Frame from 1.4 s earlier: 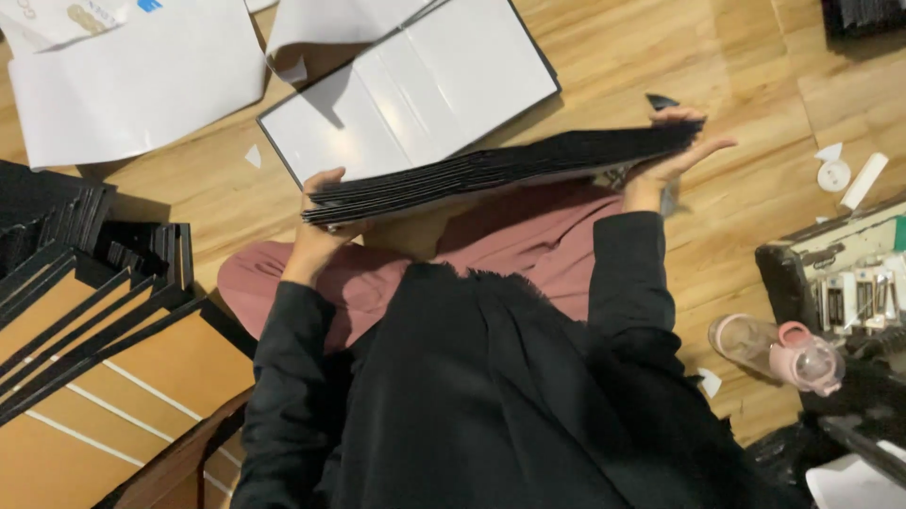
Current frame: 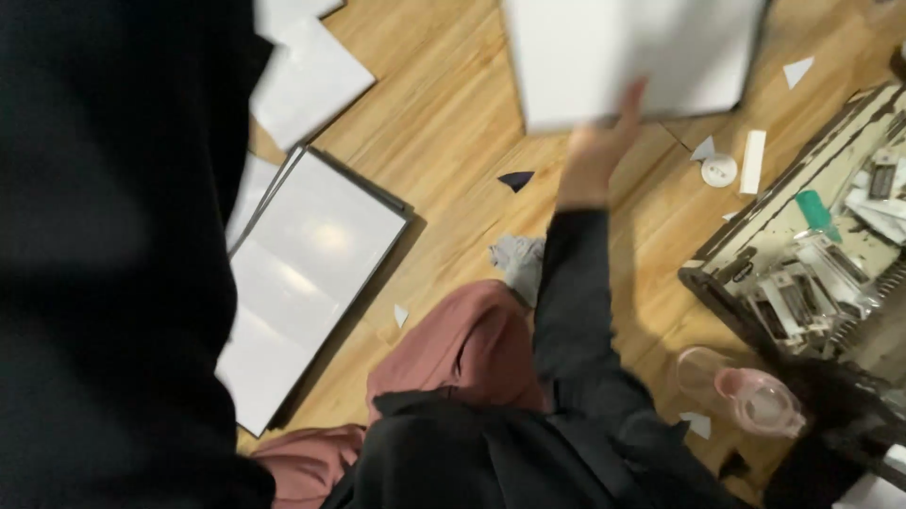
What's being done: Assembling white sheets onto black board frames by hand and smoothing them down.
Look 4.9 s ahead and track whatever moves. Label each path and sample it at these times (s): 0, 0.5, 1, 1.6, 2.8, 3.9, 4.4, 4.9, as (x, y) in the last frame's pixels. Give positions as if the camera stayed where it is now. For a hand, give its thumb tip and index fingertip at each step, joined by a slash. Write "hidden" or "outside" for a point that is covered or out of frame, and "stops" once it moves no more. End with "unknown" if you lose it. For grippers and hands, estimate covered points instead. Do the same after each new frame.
stack of black boards lined with white sheets: (637, 54) (688, 26) outside outside outside hidden hidden hidden
stack of black boards lined with white sheets: (304, 283) (304, 283) (304, 283) (293, 285) (393, 258) (671, 39) outside outside
right hand: (634, 82)/(624, 56) outside/(634, 9) outside (339, 163)/(368, 175) (522, 227)/(533, 182) (693, 38)/(679, 10) unknown

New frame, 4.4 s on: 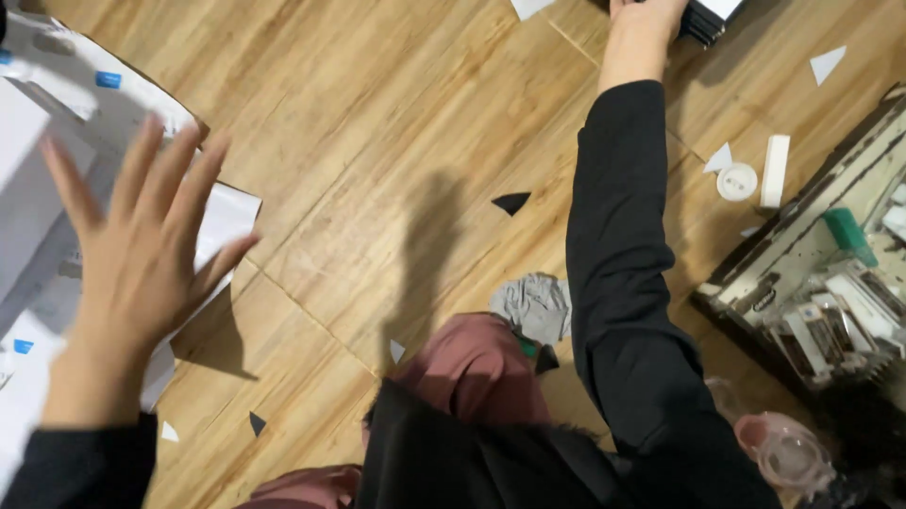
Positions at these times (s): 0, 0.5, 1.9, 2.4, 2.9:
large glossy white sheet: (45, 446) (45, 446) (68, 451) (133, 337) (444, 211)
left hand: (274, 254)/(236, 153) (190, 476)/(142, 443) (179, 486)/(198, 452) (188, 483)/(212, 449) (180, 496)/(208, 464)

